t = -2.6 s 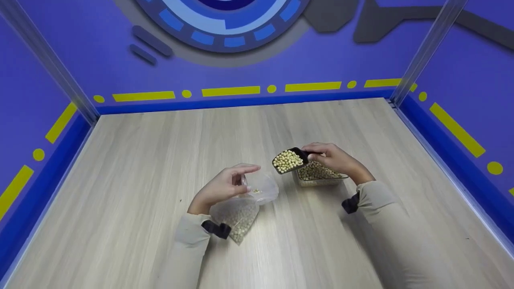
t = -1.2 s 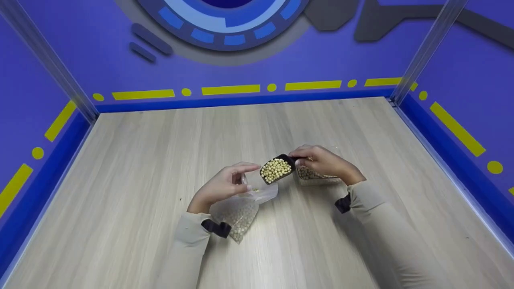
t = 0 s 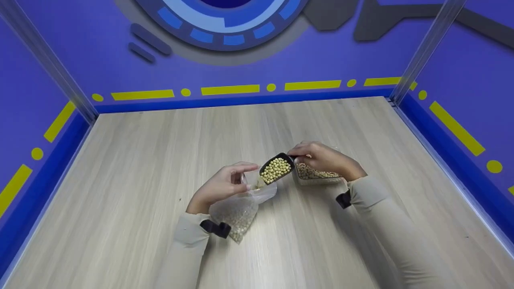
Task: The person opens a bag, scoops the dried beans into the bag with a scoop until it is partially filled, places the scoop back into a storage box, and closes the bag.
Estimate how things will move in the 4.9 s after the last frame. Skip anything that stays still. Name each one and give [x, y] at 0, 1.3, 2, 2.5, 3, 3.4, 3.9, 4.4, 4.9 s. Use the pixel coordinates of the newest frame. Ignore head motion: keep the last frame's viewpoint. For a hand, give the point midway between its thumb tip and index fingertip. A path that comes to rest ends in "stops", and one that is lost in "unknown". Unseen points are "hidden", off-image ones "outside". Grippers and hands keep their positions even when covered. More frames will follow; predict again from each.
black plastic scoop: [278, 167] [278, 167] [276, 165] [275, 162] [272, 157] [282, 150] [307, 142] [326, 145] [333, 149]
clear plastic bag of beans: [243, 207] hidden [241, 207] [239, 201] [237, 196] stops
right hand: [293, 162] [293, 161] [292, 159] [290, 155] [289, 150] [299, 146] [323, 139] [339, 142] [344, 147]

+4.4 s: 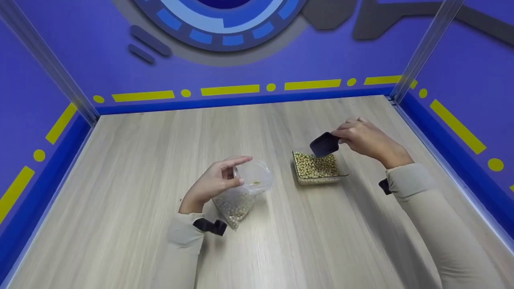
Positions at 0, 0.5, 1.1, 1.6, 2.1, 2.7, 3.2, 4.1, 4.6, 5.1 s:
black plastic scoop: [325, 144] [332, 148] [335, 150] [331, 153] [329, 153] [328, 155] [325, 156] [320, 159] [317, 161] [315, 162]
right hand: [338, 141] [344, 146] [347, 148] [342, 151] [340, 151] [340, 154] [337, 155] [332, 159] [328, 162] [326, 162]

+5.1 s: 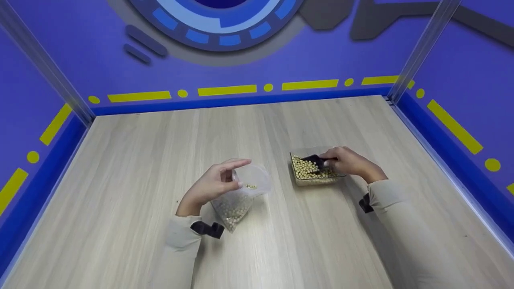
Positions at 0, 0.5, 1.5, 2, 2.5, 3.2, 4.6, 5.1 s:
black plastic scoop: [312, 163] [310, 164] [311, 163] [311, 164] [312, 163] [314, 160] [301, 152] [289, 153]
right hand: [324, 163] [323, 163] [326, 160] [328, 160] [328, 159] [330, 157] [316, 149] [305, 151]

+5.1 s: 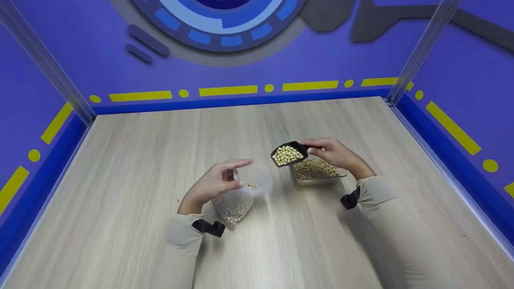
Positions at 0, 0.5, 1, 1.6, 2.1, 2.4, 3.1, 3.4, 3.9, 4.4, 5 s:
black plastic scoop: [290, 153] [278, 160] [272, 164] stops
right hand: [305, 151] [294, 156] [288, 159] stops

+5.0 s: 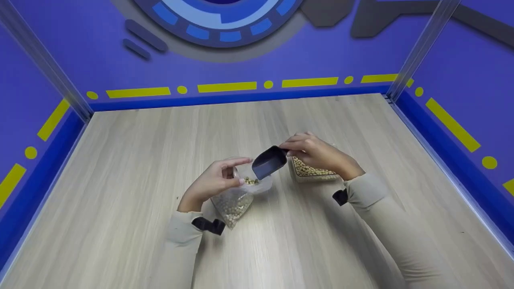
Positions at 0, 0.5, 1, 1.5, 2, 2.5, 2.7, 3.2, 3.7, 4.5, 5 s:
black plastic scoop: [270, 161] [277, 157] [295, 150] [312, 145] [327, 149] [331, 154] [332, 155] [330, 158] [327, 160] [321, 162] [317, 163]
right hand: [287, 154] [295, 151] [312, 146] [328, 141] [340, 144] [343, 149] [343, 150] [340, 156] [339, 156] [334, 160] [330, 163]

